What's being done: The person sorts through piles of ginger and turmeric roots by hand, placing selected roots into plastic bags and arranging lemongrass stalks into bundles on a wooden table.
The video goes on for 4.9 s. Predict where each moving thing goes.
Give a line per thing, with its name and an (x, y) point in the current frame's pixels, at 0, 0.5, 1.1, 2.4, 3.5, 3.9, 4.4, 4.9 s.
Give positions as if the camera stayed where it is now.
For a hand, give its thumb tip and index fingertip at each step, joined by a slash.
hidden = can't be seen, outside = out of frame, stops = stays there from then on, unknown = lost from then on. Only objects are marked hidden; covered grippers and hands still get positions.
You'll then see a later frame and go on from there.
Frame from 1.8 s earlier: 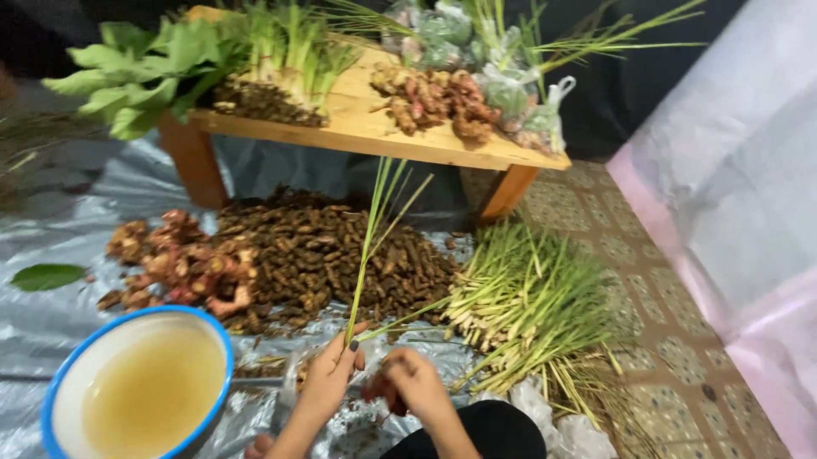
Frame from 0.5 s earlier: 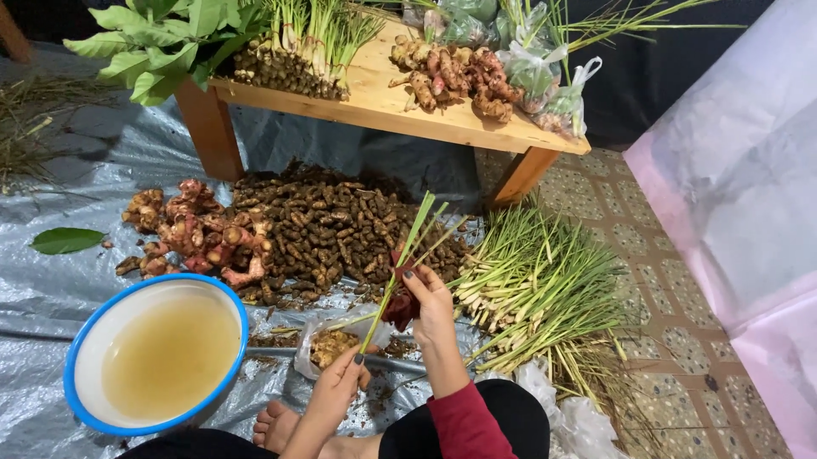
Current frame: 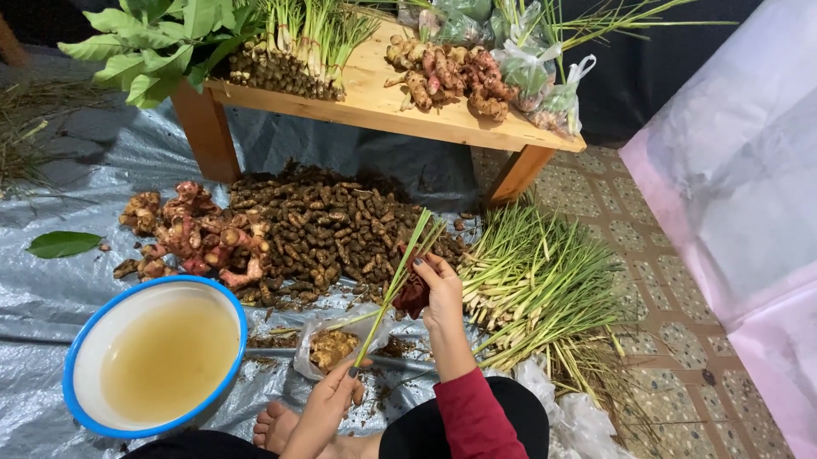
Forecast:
lemongrass stalk: (389, 293) (381, 299) (367, 299) (380, 274) (348, 276) (326, 280) (303, 275) (290, 278)
dark red cloth: (411, 291) (438, 255) (379, 327) (379, 312) (361, 352) (360, 336) (353, 338) (358, 348)
left hand: (351, 377)/(370, 359) (342, 385)/(353, 365) (343, 363)/(359, 363) (357, 352)/(360, 339) (334, 327)/(335, 314) (342, 310)/(342, 306) (334, 305)/(332, 306) (317, 296)/(313, 297)
right hand: (419, 265)/(423, 255) (458, 230)/(457, 221) (377, 292)/(374, 282) (380, 280)/(382, 276) (353, 338)/(358, 326) (350, 340)/(356, 317) (340, 348)/(348, 330) (349, 355)/(353, 339)

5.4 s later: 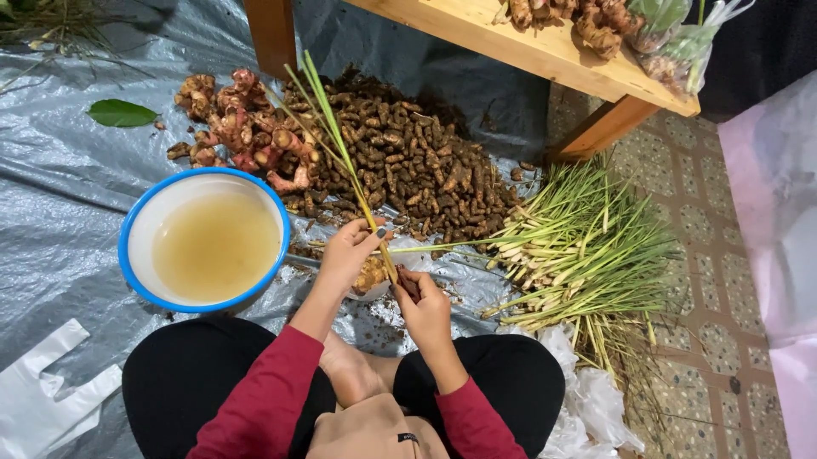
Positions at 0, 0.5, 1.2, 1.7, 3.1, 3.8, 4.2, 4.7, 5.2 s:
lemongrass stalk: (356, 186) (371, 189) (341, 186) (337, 187) (416, 232) (414, 233) (413, 232) (408, 242) (388, 233)
dark red cloth: (407, 283) (404, 269) (400, 281) (409, 287) (431, 212) (408, 247) (406, 236) (491, 176) (479, 242)
left hand: (383, 233)/(384, 221) (392, 245)/(390, 236) (372, 231)/(367, 224) (372, 244)/(380, 235) (382, 293)/(389, 279) (377, 282)/(386, 276) (377, 282)/(387, 272) (361, 295)/(374, 283) (346, 293)/(358, 287)
right hand: (396, 288)/(401, 274) (388, 272)/(403, 252) (395, 281)/(400, 268) (402, 286)/(407, 279) (431, 228)/(423, 220) (408, 264)/(404, 256) (411, 256)/(404, 248) (485, 193)/(484, 183) (472, 246)/(473, 233)

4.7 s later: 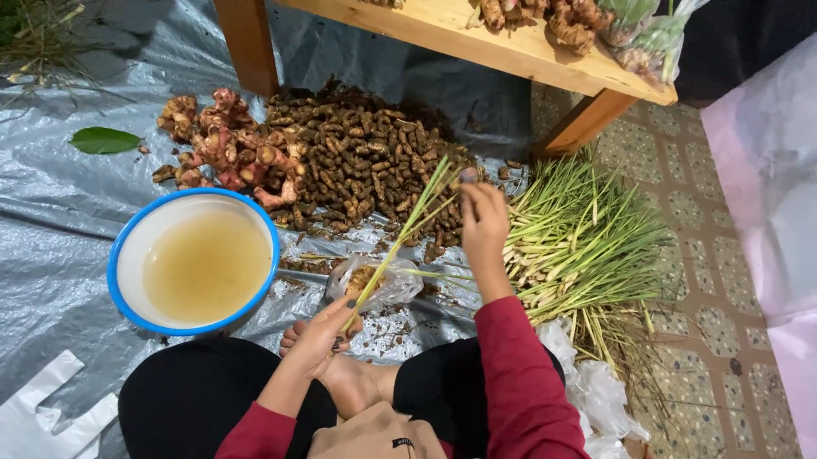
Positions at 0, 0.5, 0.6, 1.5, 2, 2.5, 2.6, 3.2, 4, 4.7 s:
lemongrass stalk: (394, 250) (376, 241) (374, 242) (489, 282) (452, 311) (437, 267) (435, 263) (409, 245) (408, 248) (412, 266)
dark red cloth: (467, 180) (465, 245) (461, 255) (447, 279) stops
left hand: (350, 306)/(363, 293) (336, 305)/(347, 298) (335, 306)/(347, 298) (364, 285)/(355, 266) (348, 269)/(346, 271) (340, 266)/(334, 261) (343, 270)/(334, 262) (330, 274)/(330, 265) (326, 264)/(329, 257) (332, 263)/(337, 255)
right hand: (465, 196)/(463, 187) (460, 250)/(460, 236) (462, 257)/(459, 247) (472, 279)/(468, 281) (441, 301)/(442, 300) (436, 269)/(436, 272) (433, 261)/(432, 263) (396, 249)/(400, 249) (395, 256)/(396, 248) (409, 264)/(414, 278)

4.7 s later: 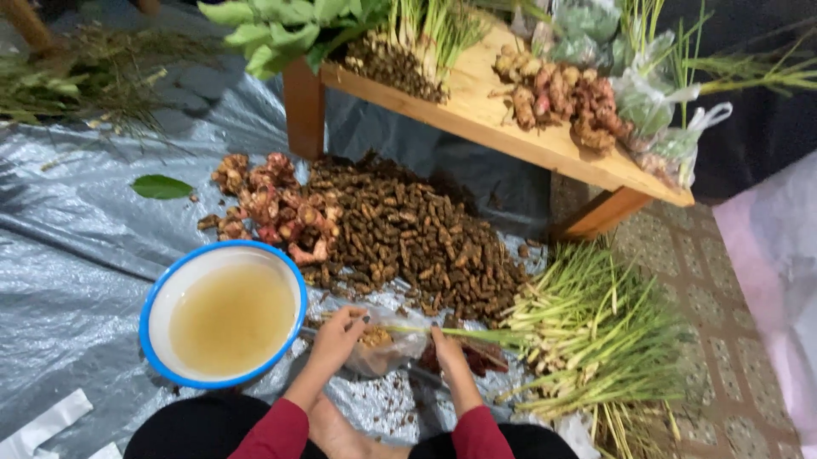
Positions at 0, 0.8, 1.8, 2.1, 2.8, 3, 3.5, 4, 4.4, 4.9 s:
clear plastic bag of roots: (380, 342) (370, 318) hidden hidden (382, 322) (351, 322) stops
sprig of green leaves: hidden outside outside outside (388, 246) (386, 263) (373, 291) (407, 303) (411, 282) (434, 300)
left hand: (364, 321)/(368, 313) (373, 302)/(373, 303) unknown
right hand: (434, 325)/(436, 339) (398, 137)/(401, 139) outside (384, 38)/(386, 48) (414, 290)/(418, 287) (402, 315)/(405, 312) (384, 363)/(384, 356) (386, 326)/(405, 307) (401, 306)/(416, 257) (424, 307)/(428, 292)

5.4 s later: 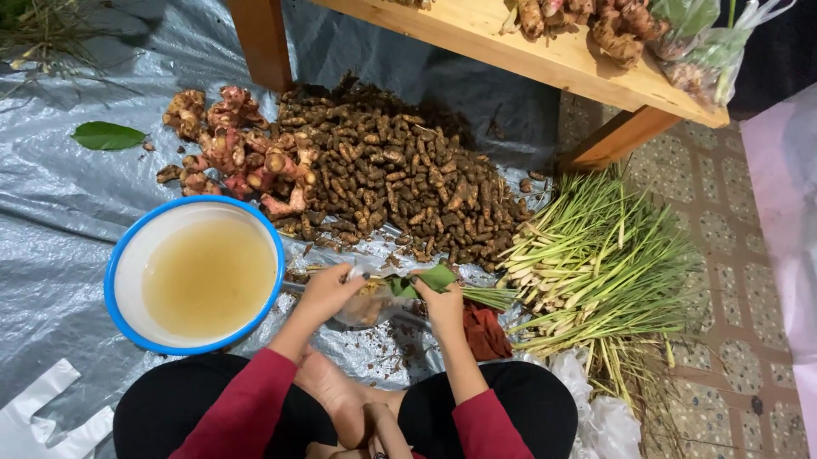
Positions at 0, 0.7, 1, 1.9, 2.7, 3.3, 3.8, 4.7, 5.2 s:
lemongrass stalk: (470, 293) (470, 293) (470, 293) (431, 259) (385, 260) (384, 249) (389, 252) (379, 267) (401, 259)
clear plastic bag of roots: (366, 300) (367, 305) (370, 306) (381, 296) (364, 307) (365, 309) (371, 311) (373, 316) (375, 323)
sprig of green leaves: (421, 280) (384, 277) (375, 278) (372, 269) (363, 265) (363, 276) (363, 286) hidden hidden
left hand: (365, 280)/(362, 281) (370, 292)/(372, 267) (381, 281)/(373, 259) (360, 280)/(356, 264) (355, 277)/(346, 281) (358, 276)/(359, 267) (352, 300)/(361, 279) (353, 285)/(363, 273) (379, 294)/(378, 281)
right hand: (415, 282)/(419, 276) (377, 277)/(386, 269) (375, 296)/(376, 275) (410, 284)/(417, 269) (384, 283)/(386, 267) (371, 286)/(380, 266) (384, 286)/(385, 268) (390, 291)/(386, 291) (369, 290)/(365, 289)

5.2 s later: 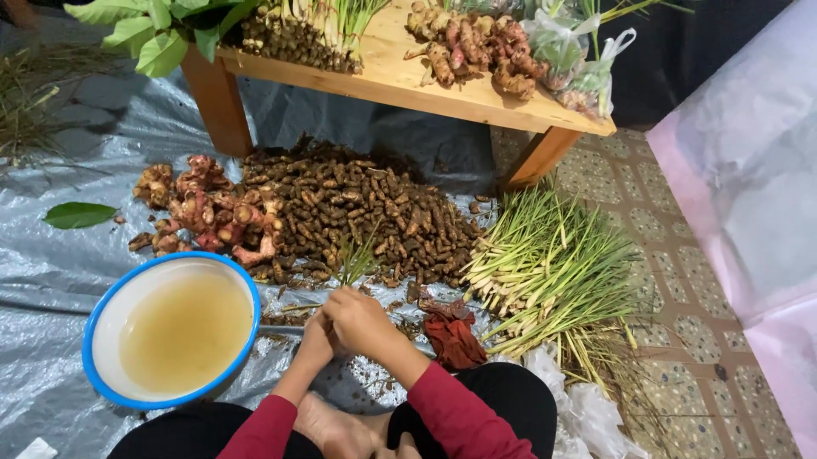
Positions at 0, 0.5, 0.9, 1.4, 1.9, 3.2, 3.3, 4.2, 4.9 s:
lemongrass stalk: (351, 270) (343, 272) (340, 271) (330, 269) (336, 277) (348, 281) (351, 285) (341, 288) (338, 287)
left hand: (346, 321)/(345, 310) (331, 302)/(326, 297) (330, 301)/(328, 307) (327, 308)/(323, 314) (323, 301)/(318, 295) (321, 339)/(315, 346) (318, 342)/(314, 348) (320, 310)/(324, 311) (330, 315)/(329, 307)
right hand: (334, 314)/(330, 313) (342, 307)/(344, 304) (342, 312)/(345, 310) (339, 319)/(333, 292) (335, 308)/(335, 298) (356, 298)/(356, 300) (359, 297)/(358, 302) (351, 299)/(351, 290) (345, 307)/(350, 292)

